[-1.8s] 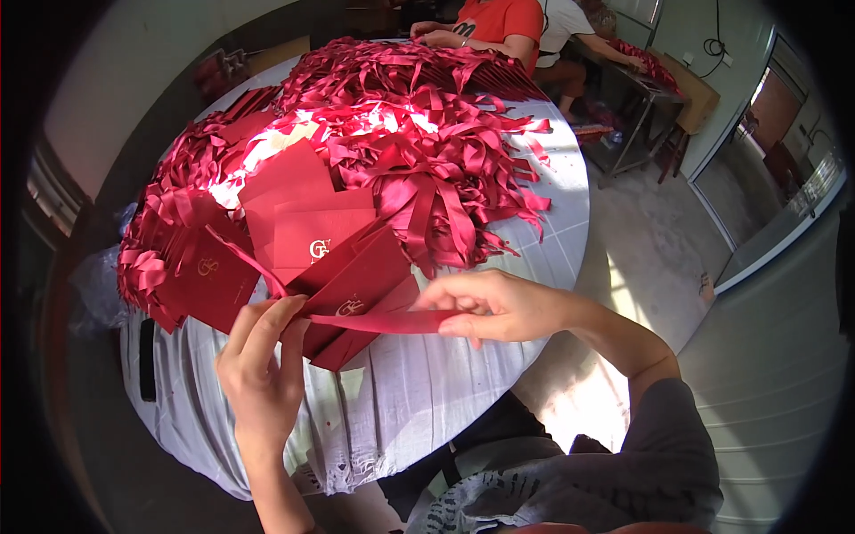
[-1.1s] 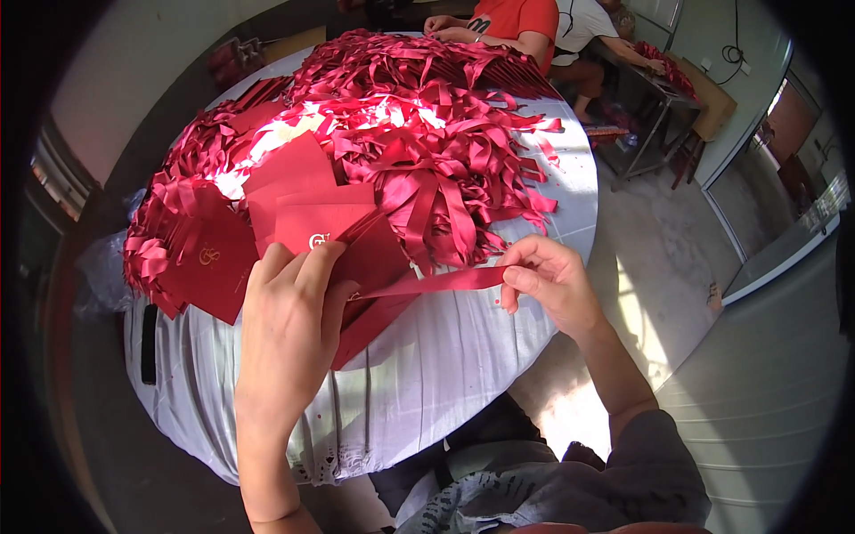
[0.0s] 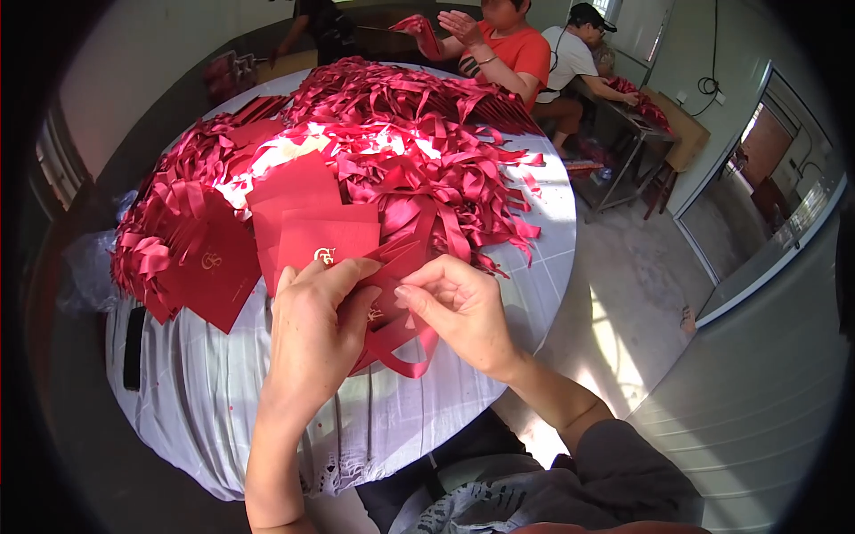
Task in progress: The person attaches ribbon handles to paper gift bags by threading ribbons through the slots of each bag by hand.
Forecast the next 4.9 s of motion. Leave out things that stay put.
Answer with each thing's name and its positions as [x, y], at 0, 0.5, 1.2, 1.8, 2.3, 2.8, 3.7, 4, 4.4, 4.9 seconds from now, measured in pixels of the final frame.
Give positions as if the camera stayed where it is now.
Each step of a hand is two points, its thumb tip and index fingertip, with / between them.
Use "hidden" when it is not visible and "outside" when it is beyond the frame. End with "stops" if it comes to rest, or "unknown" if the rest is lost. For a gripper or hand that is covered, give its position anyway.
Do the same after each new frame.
red paper gift bag with gold logo: [383, 302] [407, 308] [403, 308] [414, 308] [409, 308] [409, 311] [396, 318] [401, 346] [401, 371] [403, 383]
red satin ribbon: [412, 368] [415, 390] [443, 353] [429, 364] [396, 233] [398, 242] [401, 233] [382, 315] [385, 346] [387, 355]
left hand: [369, 295]/[368, 272] [389, 314]/[398, 280] [381, 313]/[376, 277] [378, 309]/[384, 294] [376, 308]/[378, 298] [377, 311]/[383, 298] [347, 301]/[360, 276] [296, 306]/[301, 328] [352, 319]/[366, 343] [336, 307]/[346, 301]
right hand: [403, 293]/[406, 290] [410, 297]/[424, 295] [403, 301]/[401, 292] [391, 289]/[393, 287] [397, 164]/[379, 177] [378, 259]/[380, 264] [384, 248]/[374, 248] [391, 260]/[383, 263] [392, 290]/[386, 296] [394, 306]/[391, 308]

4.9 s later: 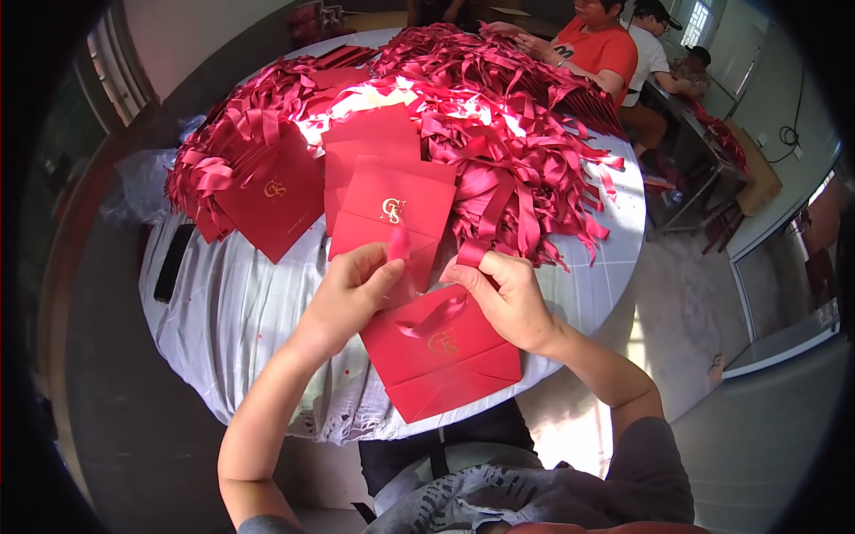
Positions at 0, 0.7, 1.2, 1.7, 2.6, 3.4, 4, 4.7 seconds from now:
red paper gift bag with gold logo: [442, 350] [439, 358] [431, 371] [429, 372] [403, 339] [383, 319] [387, 306] [367, 321]
red satin ribbon: [434, 318] [433, 326] [422, 325] [416, 323] hidden [406, 224] [414, 228] [320, 276]
red satin ribbon: hidden hidden hidden hidden hidden [503, 239] [529, 270] [433, 385]
left hand: [396, 259]/[406, 255] [394, 296]/[407, 270] [378, 282]/[369, 280] [364, 254]/[365, 272] [347, 298]/[361, 289] [327, 296]/[325, 266] [316, 304]/[321, 286] [325, 317]/[321, 296]
right hand: [455, 270]/[451, 272] [452, 277]/[446, 278] [440, 299]/[447, 302] [442, 288]/[439, 288] [374, 190]/[377, 182] [509, 228]/[506, 216] [514, 289]/[513, 270] [396, 313]/[388, 288]

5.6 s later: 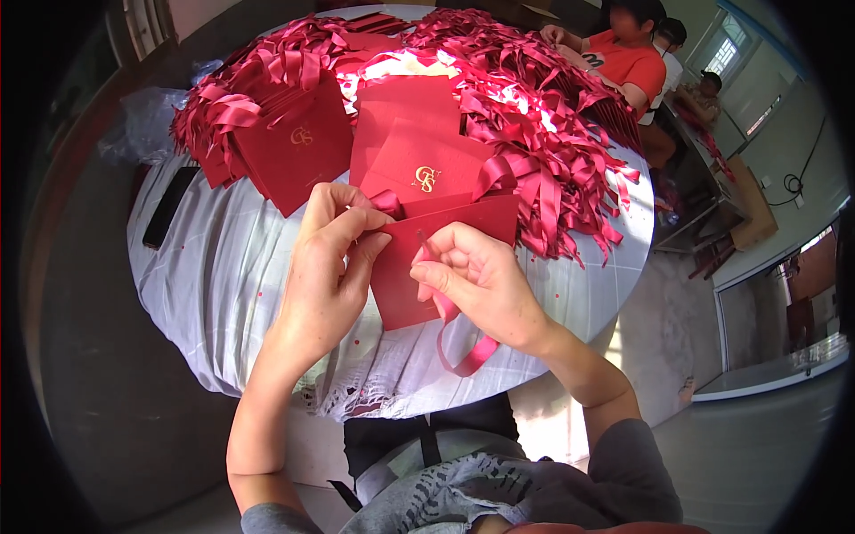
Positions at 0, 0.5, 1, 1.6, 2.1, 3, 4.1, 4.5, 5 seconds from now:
red paper gift bag with gold logo: [434, 256] [437, 257] [450, 257] [451, 260] [463, 272] [479, 271] [468, 250] [422, 260] [430, 264]
red satin ribbon: [385, 203] [389, 204] [397, 212] [404, 210] [424, 212] [412, 209] [406, 200] [415, 175] [422, 175]
red satin ribbon: [461, 363] [462, 370] [476, 361] [483, 351] [488, 352] [478, 353] [449, 273] [447, 255] [481, 251]
left hand: [375, 242]/[382, 228] [383, 250]/[388, 231] [396, 265]/[406, 237] [407, 260]/[427, 228] [413, 264]/[431, 237] [424, 268]/[423, 249] [420, 246]/[406, 237] [364, 223]/[354, 203] [414, 215]/[412, 192]
right hand: [417, 269]/[418, 269] [416, 270]/[418, 279] [428, 264]/[437, 279] [435, 259]/[456, 235] [455, 252]/[452, 242] [436, 209]/[435, 212] [456, 298]/[472, 278] [513, 290]/[506, 284] [535, 261]/[529, 247]

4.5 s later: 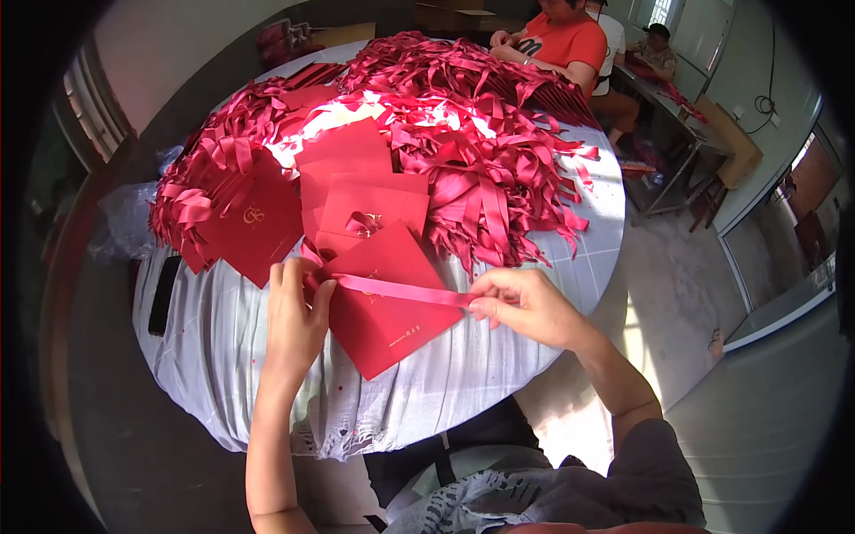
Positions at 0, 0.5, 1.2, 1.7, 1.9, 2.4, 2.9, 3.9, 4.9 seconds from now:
red paper gift bag with gold logo: [385, 300] [393, 302] [408, 303] [424, 300] [427, 302] [429, 304] [436, 303] [440, 322] [432, 315]
red satin ribbon: [358, 224] [365, 222] [385, 229] [392, 233] [393, 232] [393, 233] [402, 233] hidden hidden
red satin ribbon: [403, 291] [418, 286] [445, 349] [430, 373] [429, 377] [436, 367] [437, 360] [458, 373] hidden
left hand: [324, 280]/[310, 265] [367, 261]/[360, 240] [397, 279]/[396, 258] [410, 287]/[414, 272] [409, 289]/[419, 270] [408, 293]/[418, 273] [413, 300]/[425, 276] [421, 310]/[429, 283] [446, 286]/[439, 262]
right hand: [475, 309]/[468, 304] [473, 282]/[464, 270] [425, 286]/[425, 319] [430, 291]/[438, 306] [432, 288]/[440, 307] [437, 292]/[453, 304] [434, 298]/[453, 305] [456, 274]/[465, 261] [479, 248]/[475, 236]

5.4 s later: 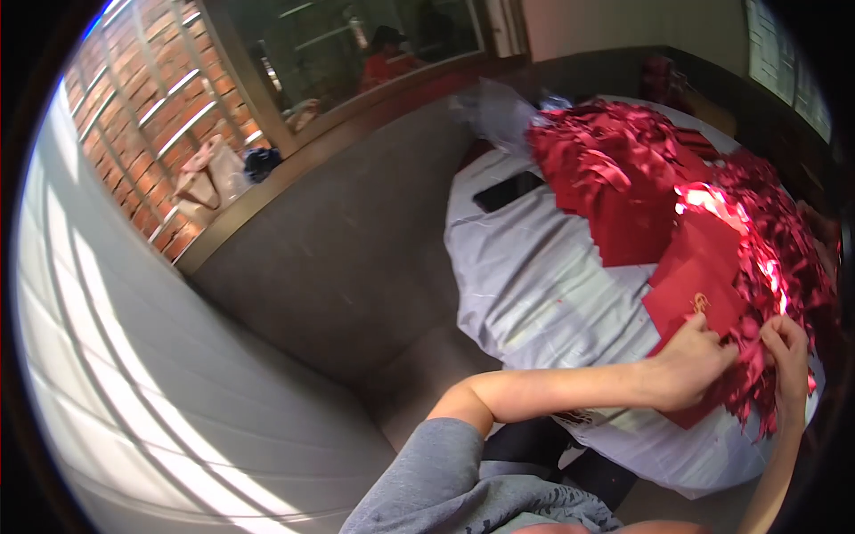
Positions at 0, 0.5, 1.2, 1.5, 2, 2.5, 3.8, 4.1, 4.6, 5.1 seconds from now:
red paper gift bag with gold logo: [695, 387] [702, 374] [699, 377] [699, 377] [701, 378] [695, 380] [678, 373] [651, 376] stops
red satin ribbon: hidden [725, 325] hidden hidden hidden hidden hidden hidden [647, 300] [648, 292]
red satin ribbon: hidden [735, 325] [728, 329] [721, 338] [722, 323] [753, 312] [724, 300] [711, 307] [706, 315] [706, 312]
left hand: [702, 380]/[717, 364] [705, 370]/[713, 358] [699, 371]/[702, 363] [698, 372]/[702, 364] [702, 373]/[704, 364] [698, 373]/[701, 364] [686, 336]/[691, 329] [673, 331]/[668, 322] [673, 342]/[664, 336] [670, 337]/[665, 326]
right hand: [763, 331]/[765, 337] [772, 280]/[765, 276] [723, 333]/[726, 337] [737, 325]/[724, 336] [717, 346]/[714, 333] [755, 309]/[756, 298] [713, 305]/[710, 299] [703, 310]/[698, 309] [702, 319]/[698, 324] [704, 314]/[700, 318]

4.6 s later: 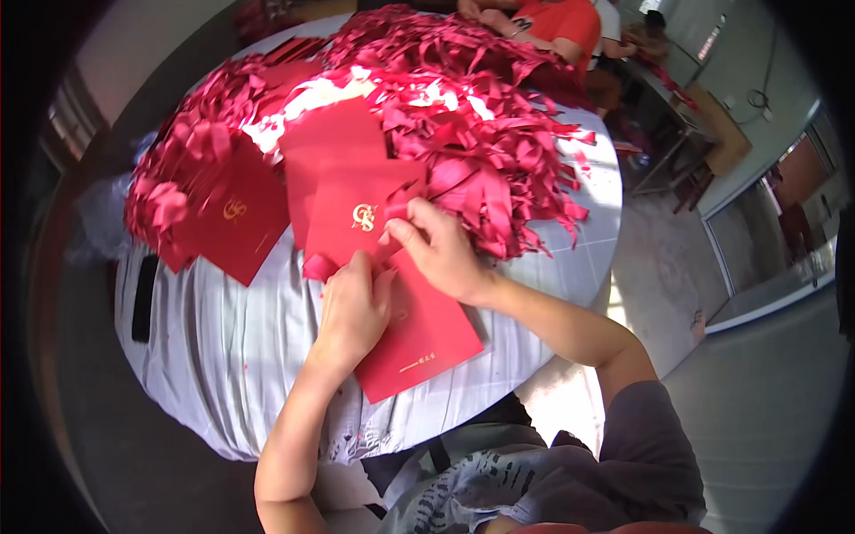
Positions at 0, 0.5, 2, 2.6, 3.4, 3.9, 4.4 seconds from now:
red paper gift bag with gold logo: [407, 324] [406, 327] [411, 325] [410, 323] [388, 315] [380, 333] [389, 326]
red satin ribbon: [395, 214] [390, 215] [355, 266] [388, 279] [366, 274] [361, 291] [369, 290]
left hand: [386, 273]/[370, 278] [376, 277]/[359, 274] [395, 308]/[349, 262] [382, 300]/[336, 247] [315, 269]/[317, 234] [302, 226]/[268, 171] [298, 210]/[277, 159]
right hand: [394, 224]/[396, 230] [389, 220]/[390, 226] [358, 274]/[370, 262] [372, 205]/[380, 193] [380, 234]/[379, 237] [372, 259]/[360, 242] [385, 214]/[367, 201]

